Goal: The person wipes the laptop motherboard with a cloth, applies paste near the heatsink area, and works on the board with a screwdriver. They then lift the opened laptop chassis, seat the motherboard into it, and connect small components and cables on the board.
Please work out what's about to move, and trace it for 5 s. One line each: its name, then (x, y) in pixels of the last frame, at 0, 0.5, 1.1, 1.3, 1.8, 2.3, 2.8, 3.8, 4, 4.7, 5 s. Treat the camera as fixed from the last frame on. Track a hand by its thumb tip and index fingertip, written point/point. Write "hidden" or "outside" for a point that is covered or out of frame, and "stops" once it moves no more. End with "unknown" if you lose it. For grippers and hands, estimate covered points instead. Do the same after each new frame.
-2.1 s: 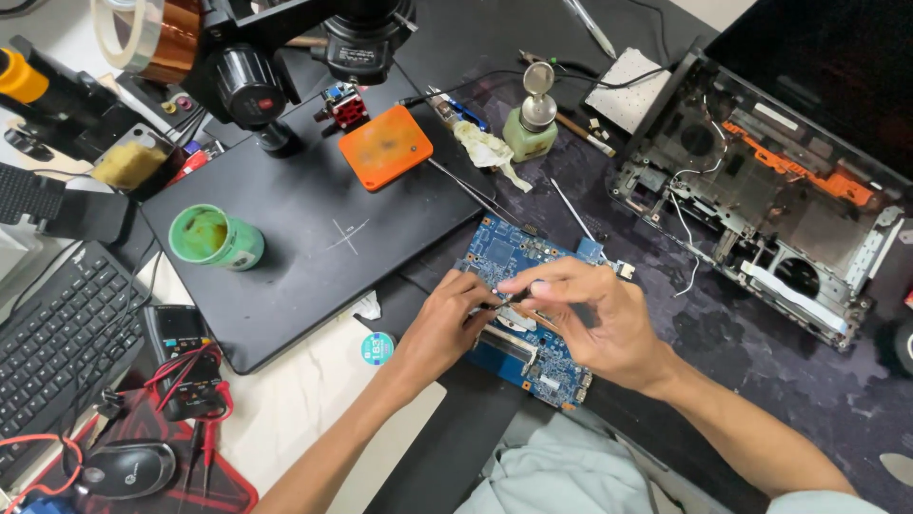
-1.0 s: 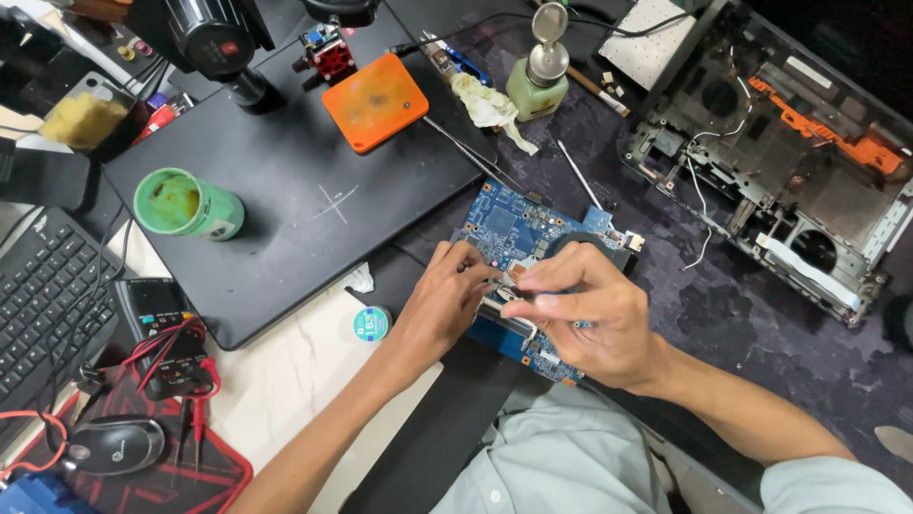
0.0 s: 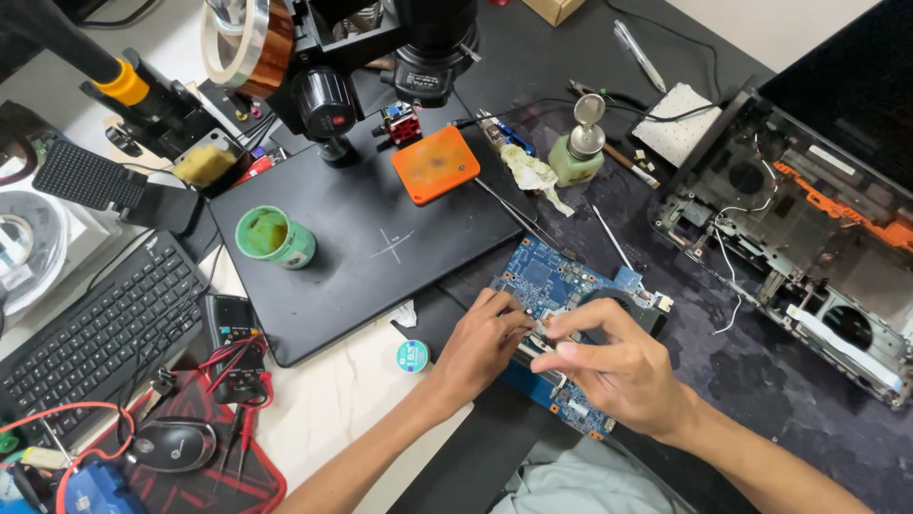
dark screwdriver with blue cap: (548, 337) (555, 320) (546, 323) (555, 334) (548, 323) (545, 322) (562, 323) (550, 321) (552, 328) (559, 325) (559, 323)
right hand: (551, 355)/(560, 338) (561, 336)/(578, 312) (559, 345)/(571, 322) (559, 350)/(583, 334) (561, 331)/(579, 307) (561, 341)/(571, 318) (565, 338)/(582, 313) (561, 341)/(576, 320) (559, 345)/(583, 318) (562, 346)/(572, 327) (574, 341)/(578, 321)

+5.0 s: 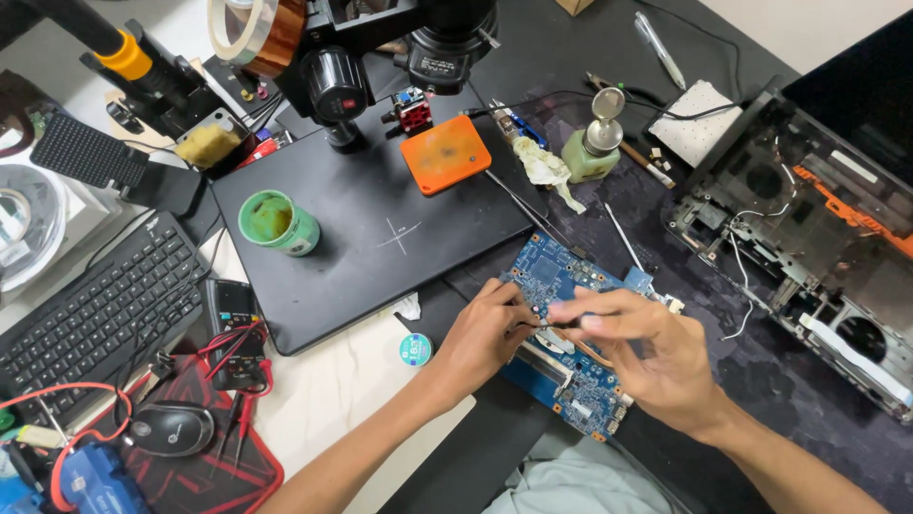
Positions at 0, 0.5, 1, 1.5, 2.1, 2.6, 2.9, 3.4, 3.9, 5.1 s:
blue laptop motherboard with fan: (576, 334) (573, 336) (559, 345) stops
dark screwdriver with blue cap: (568, 321) (567, 329) (570, 250) (450, 300) (427, 308) (427, 297) (444, 287) (656, 311) (610, 244) (643, 205)
small jar with teal lid: (415, 348) (415, 348) (415, 337) (414, 327) (294, 401) (125, 444) (164, 401) (205, 377) stops
orange square pad: (445, 154) (445, 154) (445, 154) (445, 154) (445, 154) (445, 154) (445, 154) (445, 154) (448, 154) (526, 67)
left hand: (527, 335)/(535, 322) (526, 336)/(534, 324) (475, 356)/(471, 319) (421, 349)/(406, 309) (292, 423)/(273, 391) (150, 449)/(104, 434) (181, 409)/(150, 385) (427, 337)/(417, 329) (452, 184)/(441, 145) (532, 95)/(510, 73)
right hand: (582, 340)/(588, 321) (575, 344)/(583, 325) (562, 259)/(560, 205) (431, 333)/(425, 298) (395, 346)/(389, 312) (389, 337)/(383, 307) (409, 319)/(401, 292) (630, 326)/(637, 301) (590, 250)/(601, 233) (644, 228)/(641, 195)

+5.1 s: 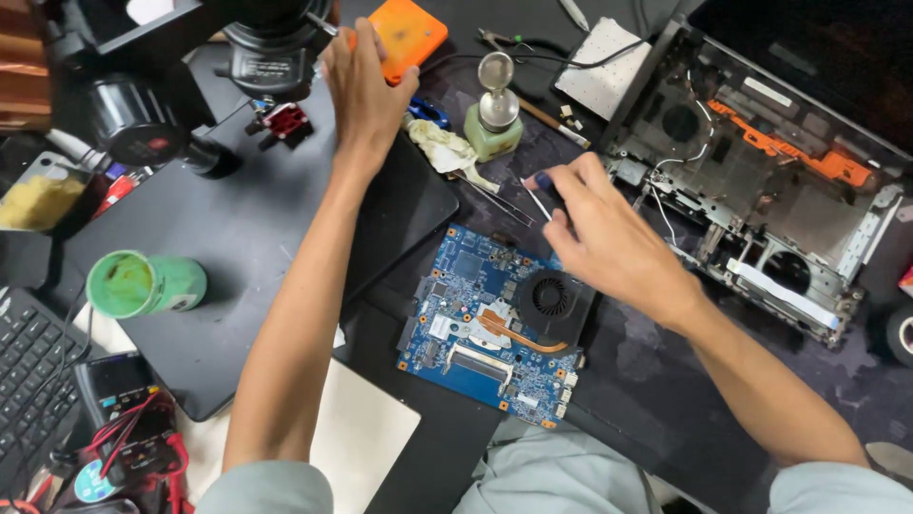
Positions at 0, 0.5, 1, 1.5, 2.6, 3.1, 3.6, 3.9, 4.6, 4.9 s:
dark screwdriver with blue cap: (548, 186) (625, 272) hidden hidden (625, 308) stops
green open flux jar: (144, 284) (144, 284) (144, 284) (144, 284) (144, 284) (144, 284) (144, 284) (144, 284) (144, 284) (115, 291)
opened laptop chassis with screen: (759, 164) (759, 164) (759, 164) (759, 164) (773, 192) (759, 218) (423, 271) (351, 300) (282, 285) (272, 284)
metal tweezers: (492, 198) (492, 198) (499, 184) (506, 170) (504, 190) stops
thin silver metal tool: (536, 200) (536, 200) (529, 192) (521, 183) hidden hidden hidden hidden hidden hidden
left hand: (410, 71)/(376, 50) (421, 89)/(395, 53) (431, 176)/(431, 167) (420, 156)/(443, 107) (591, 214)/(592, 186) (536, 292)/(536, 255) (301, 474)/(300, 431) (282, 454)/(284, 419) (125, 385)/outside (134, 321)/outside
right hand: (548, 219)/(539, 181) (627, 292)/(630, 248) (496, 213)/(487, 195) (509, 208)/(511, 194) outside unknown

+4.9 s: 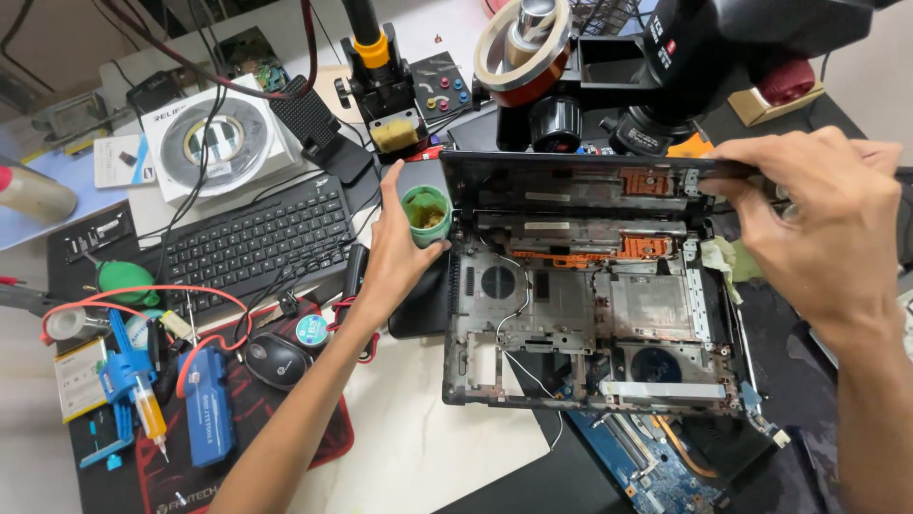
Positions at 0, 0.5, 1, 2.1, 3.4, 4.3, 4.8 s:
blue laptop motherboard with fan: (663, 443) (663, 443) (663, 443) (663, 443) (663, 443) (677, 447) (730, 505)
green open flux jar: (427, 216) (354, 165) (350, 162) (347, 178) stops
opened laptop chassis with screen: (588, 283) (563, 269) (556, 265) (553, 271) (546, 255) stops
left hand: (446, 244)/(398, 159) (371, 186)/(323, 119) (371, 182)/(318, 118) (365, 199)/(309, 129) (503, 290)/(429, 225) outside/(708, 509) outside
right hand: (725, 181)/(727, 155) (694, 163)/(692, 141) (669, 158)/(668, 137) (657, 160)/(662, 142) (857, 307)/outside (846, 464)/(834, 443) (860, 513)/(847, 494)

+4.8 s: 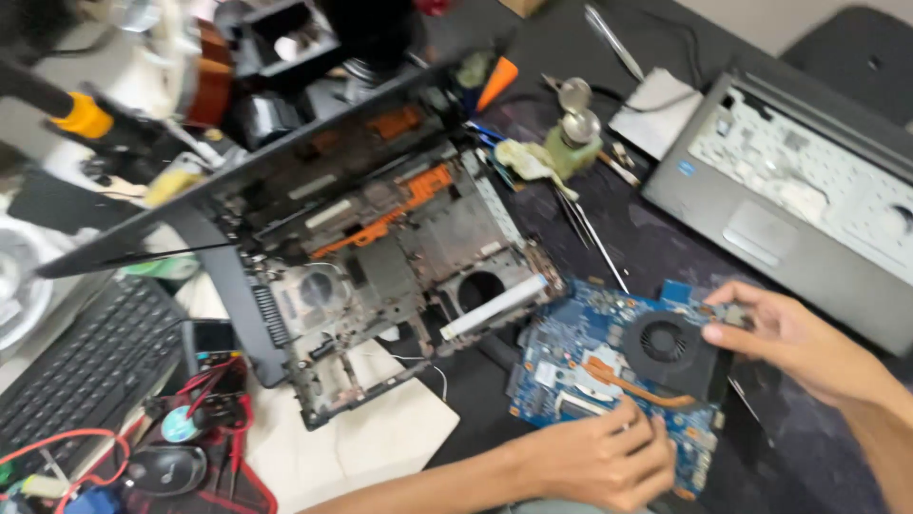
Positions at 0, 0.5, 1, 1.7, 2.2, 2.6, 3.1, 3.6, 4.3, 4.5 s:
blue laptop motherboard with fan: (623, 378) (702, 310) (660, 312) (447, 355) (456, 351) (455, 350) (454, 348) (440, 353) (434, 356) (433, 356)
small power jack cable: hidden hidden hidden (429, 220) (401, 227) (403, 220) (402, 217) (402, 204) stops
left hand: (645, 474)/(656, 446) (625, 412)/(633, 369) (435, 254)/(460, 232) (388, 311)/(412, 254) (404, 303)/(419, 259) (400, 298)/(421, 254) (396, 288)/(405, 253) (389, 288)/(408, 257) stops
right hand: (713, 334)/(703, 320) (759, 241)/(760, 221) (721, 189)/(695, 177) (436, 247)/(430, 218) (432, 255)/(414, 224) (430, 260)/(410, 237) (423, 255)/(405, 234) (419, 252)/(402, 230) (429, 252)/(409, 235) (433, 255)/(408, 241)

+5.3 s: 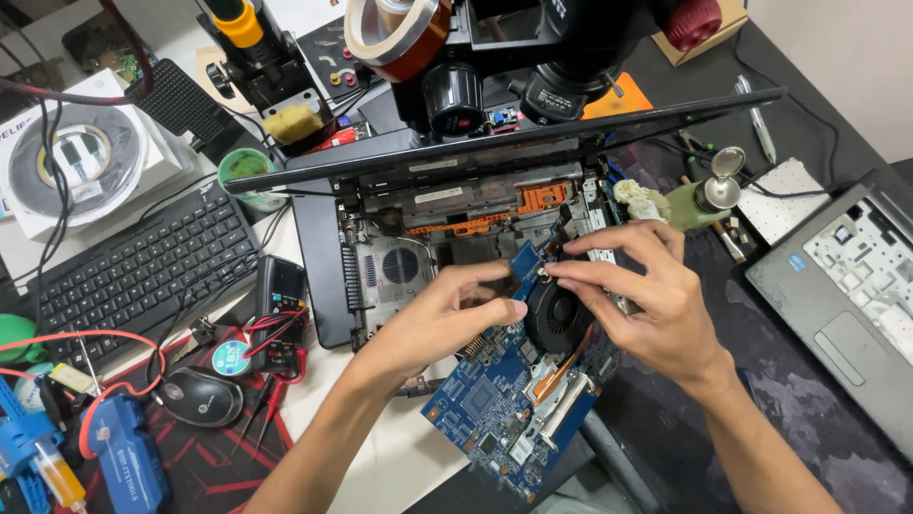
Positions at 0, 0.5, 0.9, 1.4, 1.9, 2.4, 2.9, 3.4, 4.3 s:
blue laptop motherboard with fan: (518, 378) (519, 377) (518, 377) (533, 390) (539, 399) (545, 391) (505, 398) (467, 387) (468, 393)
small power jack cable: (558, 230) (558, 229) (556, 228) (564, 231) (791, 207) (751, 223) (666, 279) (562, 248) (565, 263)
left hand: (520, 313)/(537, 286) (521, 312)/(536, 286) (520, 312)/(533, 284) (525, 311)/(532, 282) (540, 320)/(539, 293) (554, 306)/(543, 277) (522, 320)/(541, 309) (475, 308)/(492, 286) (482, 320)/(506, 305)
right hand: (571, 288)/(556, 267) (566, 290)/(562, 265) (564, 298)/(555, 272) (571, 299)/(560, 277) (824, 214)/(803, 201) (765, 238)/(766, 223) (705, 286)/(691, 271) (596, 260)/(576, 236) (576, 262)/(563, 248)

